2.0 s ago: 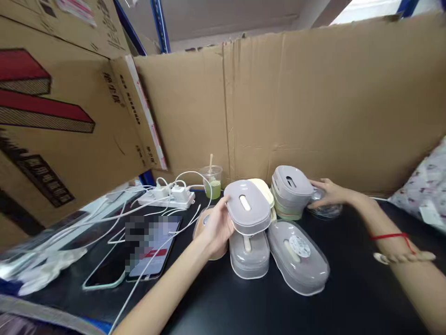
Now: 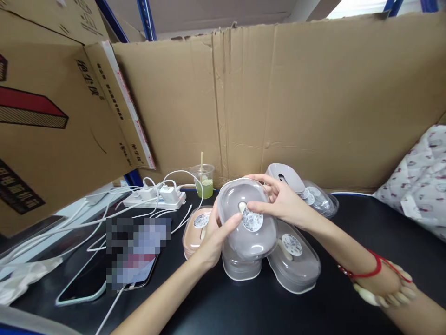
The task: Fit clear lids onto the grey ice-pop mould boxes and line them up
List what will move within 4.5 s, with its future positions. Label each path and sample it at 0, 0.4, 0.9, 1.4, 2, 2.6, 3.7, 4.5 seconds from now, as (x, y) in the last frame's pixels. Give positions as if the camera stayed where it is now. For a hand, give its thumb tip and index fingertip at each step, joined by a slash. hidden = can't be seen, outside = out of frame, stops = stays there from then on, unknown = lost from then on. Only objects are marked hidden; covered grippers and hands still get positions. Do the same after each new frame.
grey mould box with cream insert: (247, 220) (251, 215) (273, 199) (342, 255) (328, 249) stops
clear lid with round sticker: (248, 217) (253, 218) (271, 195) (340, 248) (327, 241) stops
grey mould box: (285, 178) (285, 178) (285, 178) (285, 178) (293, 179) (277, 149) (270, 167) (272, 186)
cream mould insert: (253, 186) (253, 186) (253, 186) (253, 186) (253, 194) (251, 176) (266, 168) (269, 184)
left hand: (242, 212)/(233, 189) (245, 221)/(233, 188) unknown
right hand: (244, 208)/(243, 181) (249, 226)/(241, 180) (273, 201)/(268, 169) (340, 231)/(332, 230) (277, 181)/(293, 169) (266, 171)/(268, 158) (266, 168)/(266, 151) (303, 206)/(303, 180)

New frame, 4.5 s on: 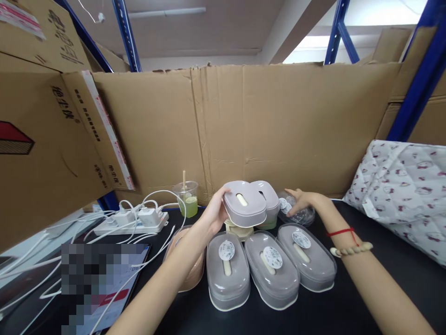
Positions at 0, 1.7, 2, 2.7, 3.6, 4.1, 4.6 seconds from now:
grey mould box: (245, 203) hidden (246, 204) (243, 206) (281, 203) (351, 261) (352, 259)
cream mould insert: (242, 201) hidden (243, 200) (245, 197) (313, 237) (345, 255) hidden
clear lid with round sticker: (295, 207) (297, 183) (298, 173) (244, 197) (281, 199) (350, 251) (346, 248)
cream mould insert: (237, 222) (237, 222) (237, 222) (237, 222) (237, 222) (237, 222) (233, 206)
right hand: (283, 216)/(282, 191) (288, 186)/(293, 178) (285, 180)/(291, 168) (247, 179)/(242, 170) (271, 175)/(267, 158) (340, 229)/(338, 238) (259, 209)/(267, 182)

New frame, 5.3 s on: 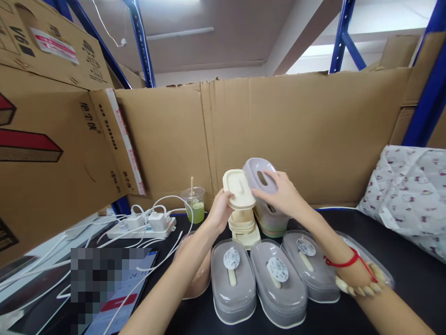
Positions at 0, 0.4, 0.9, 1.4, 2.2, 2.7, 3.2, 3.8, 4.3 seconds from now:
grey mould box: (261, 176) (248, 190) (245, 195) (248, 198) (247, 202) (246, 198) (249, 194) (244, 192) (245, 191)
cream mould insert: (238, 189) (245, 188) (242, 193) (245, 196) (244, 200) (244, 195) (243, 193) (241, 191) hidden
clear lid with round sticker: (304, 218) (304, 218) (304, 218) (302, 217) (298, 187) (245, 190) (248, 188) (245, 188) (246, 185)
left hand: (234, 195)/(236, 190) (239, 190)/(237, 187) (237, 192)/(235, 191) (238, 194)/(241, 194) (237, 193)/(243, 194) (239, 181)/(243, 182) unknown
right hand: (250, 193)/(261, 175) (243, 198)/(252, 170) (280, 197)/(279, 191) (292, 241)/(282, 201) (289, 200)/(290, 182) (243, 202)/(242, 179) (251, 185)/(260, 166) (240, 213)/(244, 173) (243, 199)/(243, 174)

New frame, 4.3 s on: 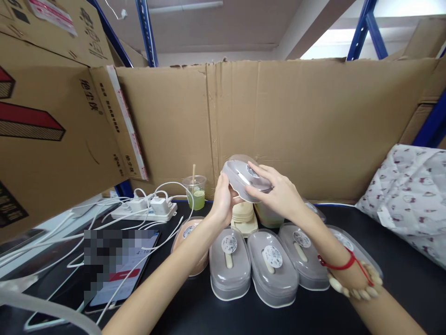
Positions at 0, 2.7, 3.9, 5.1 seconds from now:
grey mould box: (247, 181) (374, 254) stops
clear lid with round sticker: (249, 174) (374, 245) stops
grey mould box: hidden (269, 197) (240, 184) (231, 180)
cream mould insert: (243, 212) (236, 199) (238, 182) (214, 181)
left hand: (225, 173)/(235, 169) (231, 188)/(228, 192) (234, 175)/(235, 175) (224, 173)/(220, 174)
right hand: (244, 188)/(246, 164) (258, 204)/(266, 190) (234, 189)/(243, 170) unknown

